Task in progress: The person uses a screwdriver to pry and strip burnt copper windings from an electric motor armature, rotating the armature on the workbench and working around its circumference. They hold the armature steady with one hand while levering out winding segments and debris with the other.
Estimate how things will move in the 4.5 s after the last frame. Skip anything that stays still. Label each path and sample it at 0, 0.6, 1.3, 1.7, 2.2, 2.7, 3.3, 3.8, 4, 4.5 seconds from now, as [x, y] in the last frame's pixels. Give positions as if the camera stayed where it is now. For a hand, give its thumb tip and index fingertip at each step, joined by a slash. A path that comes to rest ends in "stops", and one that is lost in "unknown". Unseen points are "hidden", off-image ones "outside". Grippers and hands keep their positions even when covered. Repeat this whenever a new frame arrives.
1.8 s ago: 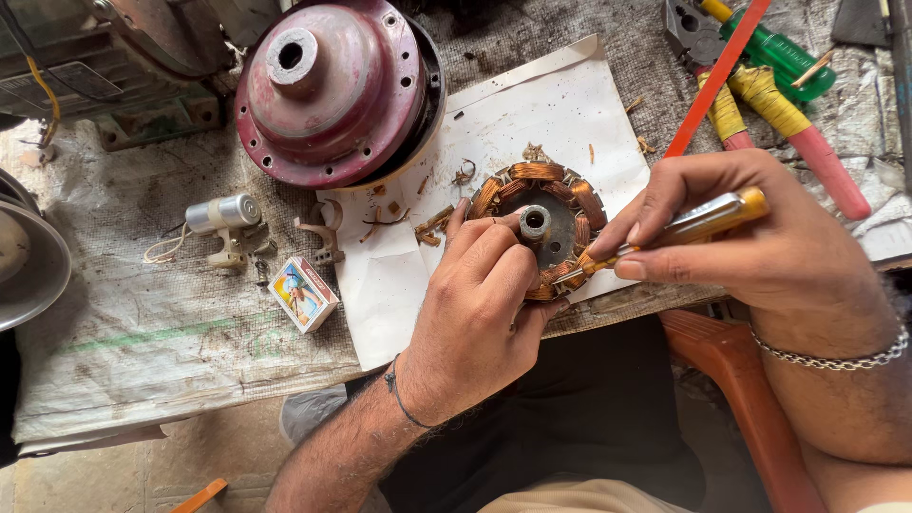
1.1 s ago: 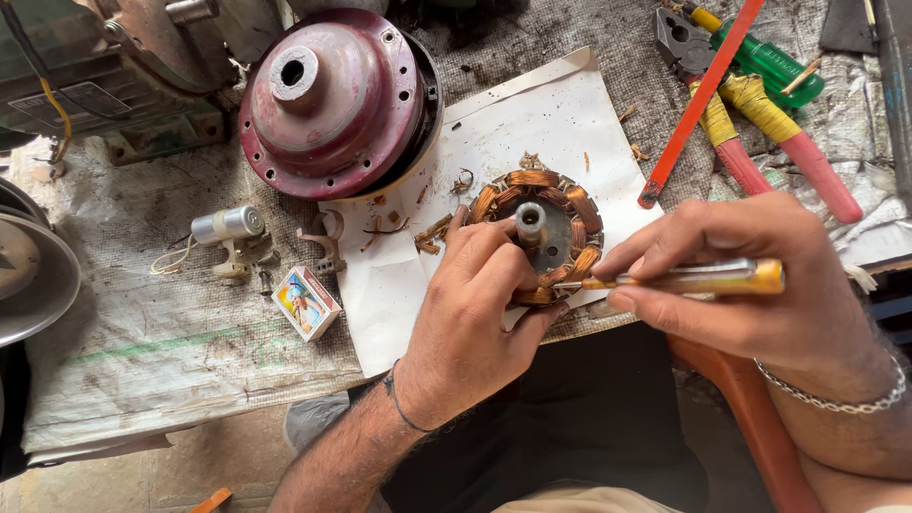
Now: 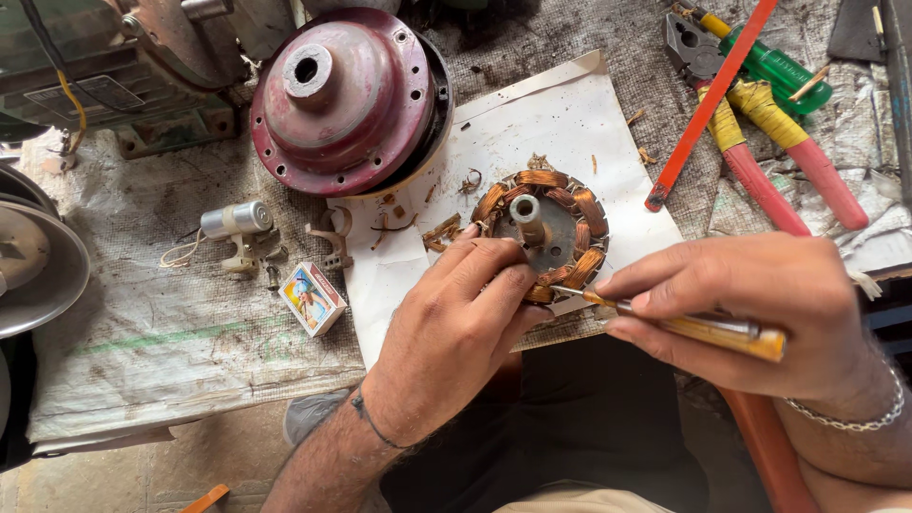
copper-wound motor armature with steel shaft: [539, 237] [552, 239] [551, 237] [553, 237] [547, 236] [550, 236] [550, 233] stops
amber-handled tester screwdriver: [684, 323] [682, 312] [630, 204] [660, 367] [627, 217] [612, 200] [775, 318] [612, 293] [600, 298] [599, 314]
left hand: [539, 322]/[529, 279] [543, 318]/[544, 297] [543, 314]/[545, 298] [550, 319]/[547, 298] [545, 310]/[546, 294] [547, 312]/[546, 295] [557, 315]/[539, 274] [561, 307]/[543, 268] [546, 305]/[545, 272] [557, 306]/[554, 279]
right hand: [625, 331]/[651, 303] [611, 326]/[622, 304] [594, 256]/[598, 230] [630, 382]/[614, 354] [594, 269]/[593, 244] [573, 252]/[572, 222] [674, 299]/[670, 287] [625, 299]/[574, 270] [625, 281]/[580, 258] [622, 308]/[571, 263]

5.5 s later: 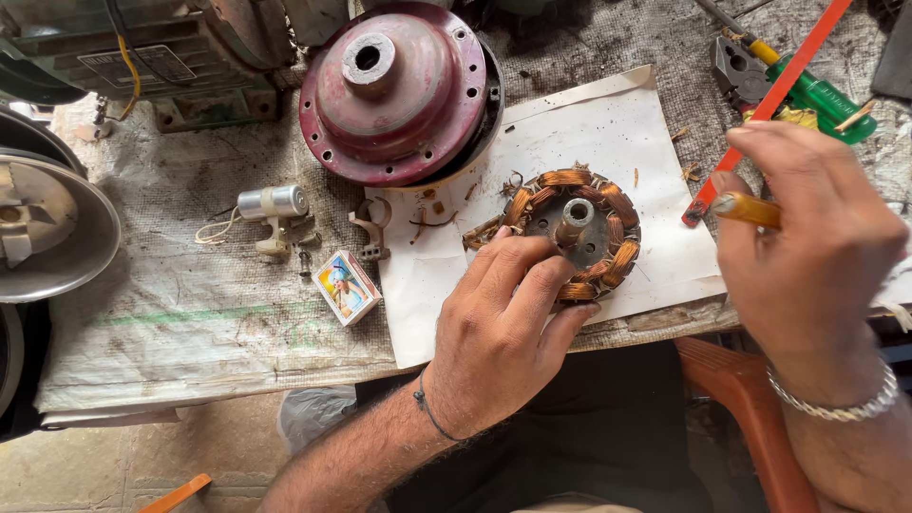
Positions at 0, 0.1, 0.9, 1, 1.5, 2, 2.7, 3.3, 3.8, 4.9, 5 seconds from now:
amber-handled tester screwdriver: [755, 212] [743, 212] [649, 245] [653, 249] [738, 254] [765, 278] [691, 242] [655, 191] [630, 183] [665, 206] [657, 194]
left hand: [584, 311]/[567, 267] [584, 311]/[564, 263] [587, 313]/[571, 248] [589, 315]/[574, 248] [552, 313]/[576, 264] [584, 317]/[561, 278] [581, 318]/[562, 266] [574, 317]/[563, 270] [586, 321]/[569, 278] [576, 313]/[561, 276] [568, 314]/[565, 275]
right hand: [722, 182]/[742, 169] [716, 176]/[734, 173] [669, 258]/[671, 243] [671, 255]/[672, 240] [671, 241]/[674, 237] [696, 279]/[746, 254] [642, 268]/[740, 187] [633, 212]/[683, 116] [617, 211]/[629, 119] [641, 225]/[703, 126] [632, 217]/[679, 111]

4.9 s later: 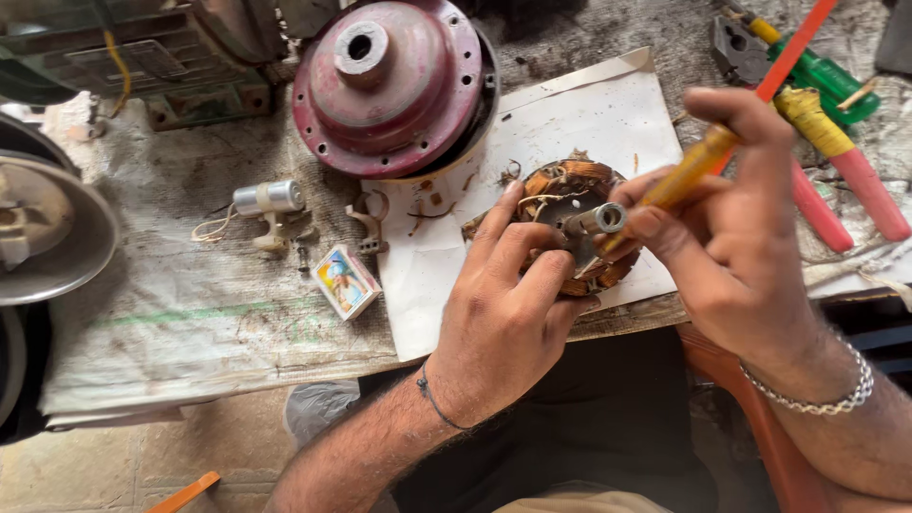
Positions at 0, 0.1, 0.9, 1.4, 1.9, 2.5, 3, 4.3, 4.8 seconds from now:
amber-handled tester screwdriver: [665, 192] [657, 180] [646, 165] [689, 229] [708, 278] [699, 307] [695, 255] [673, 232] [639, 180]
left hand: [578, 302]/[563, 266] [570, 303]/[566, 265] [557, 309]/[570, 261] [557, 301]/[567, 267] [554, 299]/[569, 270] [561, 297]/[569, 277] [574, 303]/[572, 280] [584, 305]/[577, 276] [590, 298]/[569, 282]
right hand: [642, 212]/[703, 110] [633, 204]/[679, 95] [628, 196]/[651, 91] [655, 244]/[737, 178] [675, 282]/[763, 259] [657, 322]/[634, 297] [665, 257]/[744, 218] [643, 257]/[709, 202] [620, 214]/[648, 151]

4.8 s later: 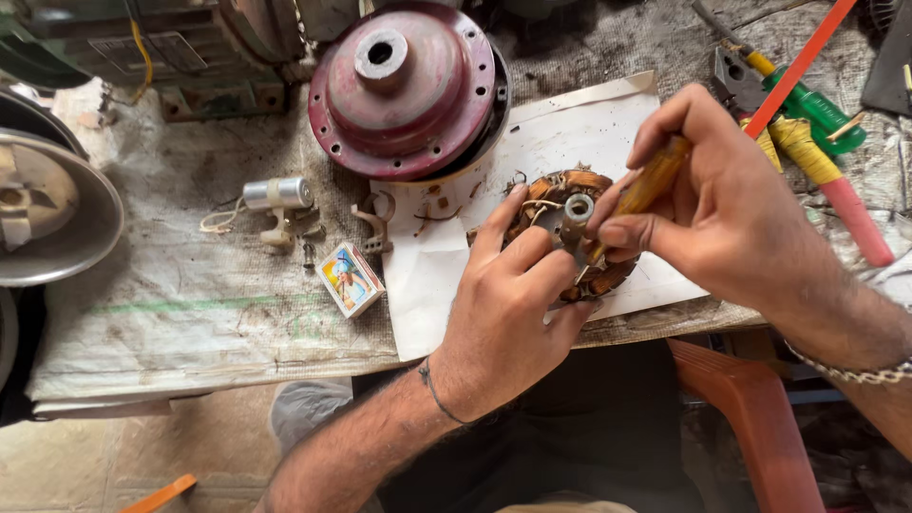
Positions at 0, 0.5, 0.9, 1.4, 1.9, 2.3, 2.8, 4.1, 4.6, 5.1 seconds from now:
amber-handled tester screwdriver: [637, 197] [795, 271] [628, 303] [603, 324] [650, 321] [696, 278] [761, 209] [714, 256] [694, 286] [683, 279]
left hand: [585, 309]/[567, 292] [584, 308]/[562, 274] [576, 308]/[564, 257] [582, 311]/[564, 258] [586, 299]/[556, 259] [594, 304]/[557, 262] [602, 308]/[559, 253] [609, 312]/[550, 223] [609, 316]/[549, 217] [606, 323]/[544, 207]
right hand: [618, 229]/[647, 170] [698, 268]/[709, 241] [613, 309]/[591, 274] [603, 310]/[603, 271] [629, 322]/[628, 278] [664, 264]/[674, 244] [711, 179]/[739, 181] [663, 216]/[677, 222] [620, 242]/[650, 225] [610, 236]/[646, 221]

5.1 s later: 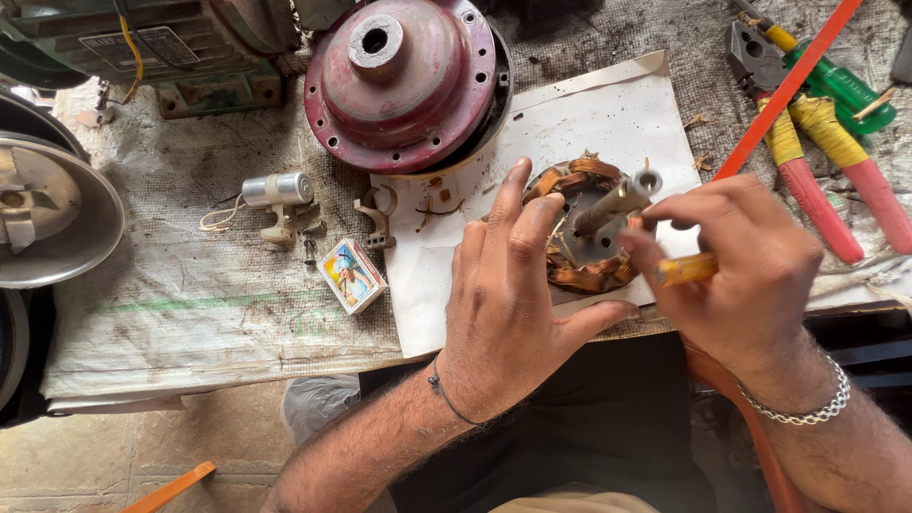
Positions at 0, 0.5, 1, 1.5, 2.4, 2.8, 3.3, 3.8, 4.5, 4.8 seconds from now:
amber-handled tester screwdriver: [695, 268] [734, 236] [666, 315] [659, 312] [717, 275] [782, 226] [754, 207] [725, 205] [678, 168] [668, 164]
left hand: [615, 314]/[549, 197] [606, 305]/[588, 256] [532, 292]/[571, 261] [571, 302]/[585, 267] [566, 294]/[577, 264] [588, 295]/[522, 186] [599, 304]/[557, 174] [606, 307]/[568, 178] stops
right hand: [619, 225]/[657, 209] [705, 215]/[722, 197] [600, 296]/[603, 254] [628, 296]/[607, 266] [675, 247]/[714, 213] [771, 241]/[756, 205] [700, 232]/[772, 161] [677, 233]/[799, 132] [653, 205]/[714, 76] [658, 180]/[685, 75]

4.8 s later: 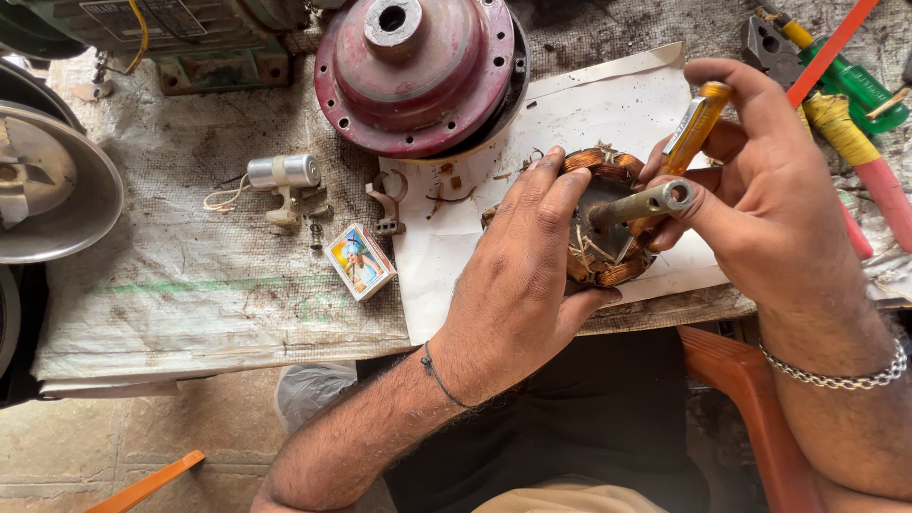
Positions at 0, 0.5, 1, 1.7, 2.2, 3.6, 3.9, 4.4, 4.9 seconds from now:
copper-wound motor armature with steel shaft: [597, 218] [601, 221] [607, 223] [614, 225] [613, 223] [619, 228] [614, 223] stops
amber-handled tester screwdriver: [675, 160] [667, 174] [704, 219] [704, 244] [707, 191] [699, 294] [698, 251] [793, 159] [648, 288]
left hand: [608, 303]/[582, 168] [625, 309]/[612, 168] [626, 308]/[627, 178] [622, 312]/[621, 184] [627, 314]/[627, 195] [625, 307]/[604, 205] [616, 306]/[606, 199] [628, 306]/[614, 198] [618, 303]/[614, 195]
right hand: [665, 176]/[696, 70] [651, 165]/[683, 95] [687, 239]/[696, 188] [688, 267]/[689, 226] [695, 220]/[694, 176] [650, 293]/[705, 277] [661, 260]/[707, 225] [736, 176]/[762, 122] [626, 311]/[634, 277]

